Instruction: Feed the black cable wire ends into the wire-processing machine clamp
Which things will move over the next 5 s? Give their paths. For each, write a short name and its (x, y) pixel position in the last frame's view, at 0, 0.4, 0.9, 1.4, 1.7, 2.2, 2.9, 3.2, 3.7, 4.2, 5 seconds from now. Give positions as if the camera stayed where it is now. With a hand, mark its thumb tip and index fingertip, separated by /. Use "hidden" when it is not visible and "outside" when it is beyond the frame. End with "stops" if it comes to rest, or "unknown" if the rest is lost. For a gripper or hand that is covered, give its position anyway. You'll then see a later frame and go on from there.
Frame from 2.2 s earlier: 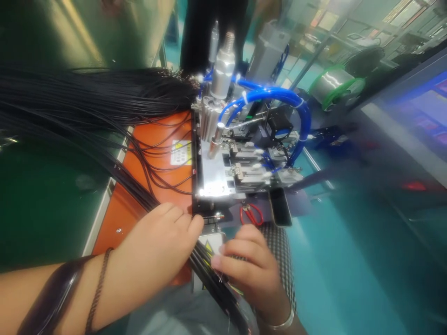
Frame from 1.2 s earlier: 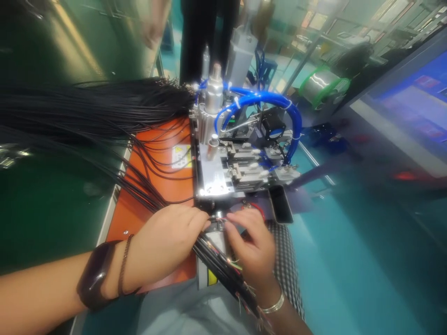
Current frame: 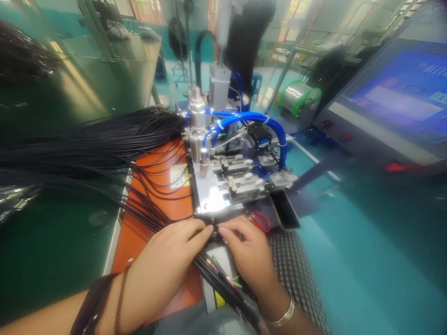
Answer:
bundle of black cables: (152, 218) (160, 215) (159, 221) (158, 221) (159, 219) (161, 220) (151, 230) (152, 228) (148, 227) (149, 217) (146, 222)
single black cable: hidden hidden hidden hidden hidden hidden hidden hidden (207, 267) (212, 239) (207, 246)
left hand: (193, 240)/(214, 233) (202, 240)/(224, 231) (200, 248)/(223, 230) (194, 252)/(221, 230) (200, 245)/(222, 230) (201, 246)/(217, 233) (192, 261)/(203, 238) (192, 265)/(203, 237) (188, 264)/(197, 252) (182, 253)/(200, 241) (200, 242)/(200, 248)
right hand: (222, 229)/(218, 233) (230, 230)/(228, 235) (228, 228)/(226, 230) (226, 224)/(226, 229) (227, 223)/(225, 232) (227, 224)/(219, 222) (225, 225)/(226, 226) (228, 228)/(224, 232) (224, 282)/(207, 280) (226, 246)/(219, 245) (218, 241)/(213, 240)

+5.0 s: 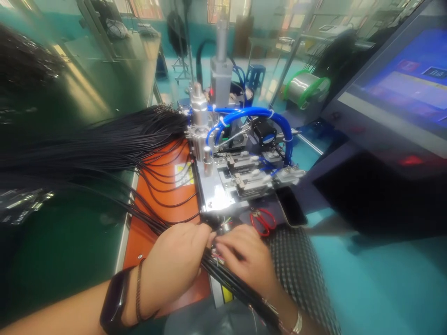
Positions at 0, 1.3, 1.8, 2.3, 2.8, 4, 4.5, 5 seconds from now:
bundle of black cables: (152, 221) (160, 219) (163, 219) (165, 221) (157, 222) (157, 231) (149, 219) (152, 222)
single black cable: (213, 244) (227, 227) (227, 227) (228, 226) (227, 225) (219, 231) hidden hidden
left hand: (206, 240)/(206, 246) (201, 242)/(226, 228) (200, 241)/(227, 227) (202, 243)/(229, 226) (204, 246)/(228, 228) (196, 255)/(208, 241) (191, 242)/(204, 233) (204, 247)/(206, 254)
right hand: (224, 238)/(219, 238) (229, 227)/(231, 235) (233, 228)/(233, 230) (232, 222)/(231, 225) (230, 223)/(231, 229) (236, 226)/(231, 226) (225, 256)/(209, 251) (228, 245)/(224, 244)

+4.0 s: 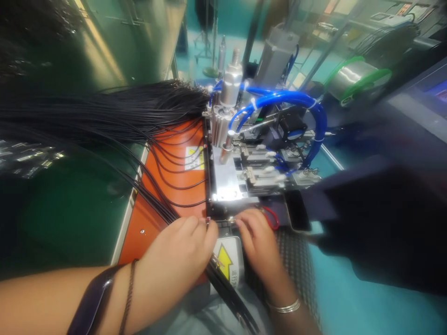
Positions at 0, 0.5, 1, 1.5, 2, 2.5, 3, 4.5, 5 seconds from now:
bundle of black cables: (162, 209) (156, 196) (159, 200) (158, 199) (158, 199) (156, 198) (157, 201) (163, 195) (163, 197)
single black cable: hidden hidden (225, 232) (229, 228) (227, 226) (227, 223) (228, 221) (232, 219) (234, 217)
left hand: (198, 241)/(211, 229) (195, 227)/(209, 221) (208, 235)/(209, 241) (210, 234)/(215, 233) (205, 233)/(209, 240) (208, 233)/(210, 239) (205, 242)/(224, 230) (210, 229)/(228, 222) (210, 231)/(233, 220)
right hand: (242, 220)/(236, 218) (229, 248)/(214, 241) (233, 237)/(230, 236) (239, 232)/(237, 231) (237, 231)/(232, 229) (235, 221)/(228, 225) (232, 224)/(231, 226) (239, 216)/(237, 217) (236, 216)/(235, 216)

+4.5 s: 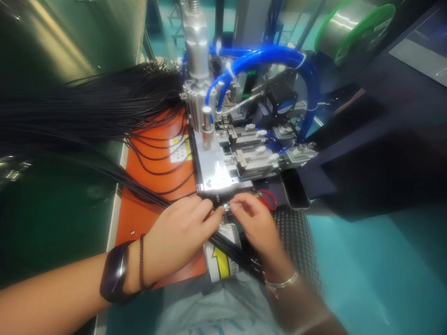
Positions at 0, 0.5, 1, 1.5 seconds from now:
bundle of black cables: (145, 194) (146, 195) (144, 197) (141, 203)
left hand: (203, 221)/(221, 212) (203, 223)/(227, 209) (197, 222)/(206, 223) (193, 237)/(207, 215)

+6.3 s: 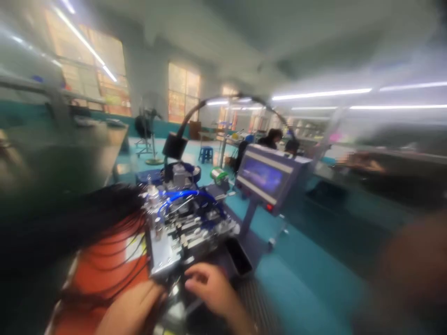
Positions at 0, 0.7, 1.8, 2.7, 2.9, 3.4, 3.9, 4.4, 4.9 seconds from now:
bundle of black cables: hidden (95, 304) (103, 309) (94, 318) (98, 316) (94, 299) (92, 301) (89, 315) (93, 305)
single black cable: hidden hidden hidden hidden hidden hidden (171, 304) (171, 296) (173, 294)
left hand: (158, 289)/(169, 296) (155, 311)/(169, 297) (148, 325)/(178, 294) (144, 334)/(153, 320) (144, 330)/(159, 307) (143, 315)/(148, 316) (153, 306)/(157, 306) (159, 320)/(161, 315) (158, 307)/(161, 307)
right hand: (185, 287)/(183, 276) (180, 290)/(181, 299) (181, 286)/(181, 293) (183, 290)/(182, 292) (184, 291)/(182, 297) (179, 334)/(164, 328) (177, 312)/(170, 302) (180, 292)/(177, 293) (178, 290)/(180, 296)

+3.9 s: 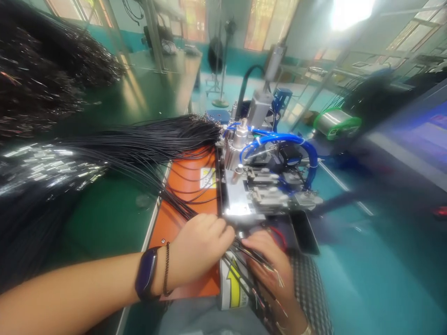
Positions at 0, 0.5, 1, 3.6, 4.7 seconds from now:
bundle of black cables: (178, 205) (177, 215) (179, 208) (180, 214) (187, 211)
single black cable: (241, 246) (241, 238) (242, 236) (238, 236) (243, 233)
left hand: (224, 236)/(226, 237) (230, 253)/(232, 250) (227, 238)/(229, 239) (224, 247)/(229, 236) (217, 244)/(243, 235)
right hand: (246, 256)/(242, 246) (249, 239)/(247, 238) (248, 236)/(249, 242) (241, 231)/(242, 238) (248, 230)/(245, 234)

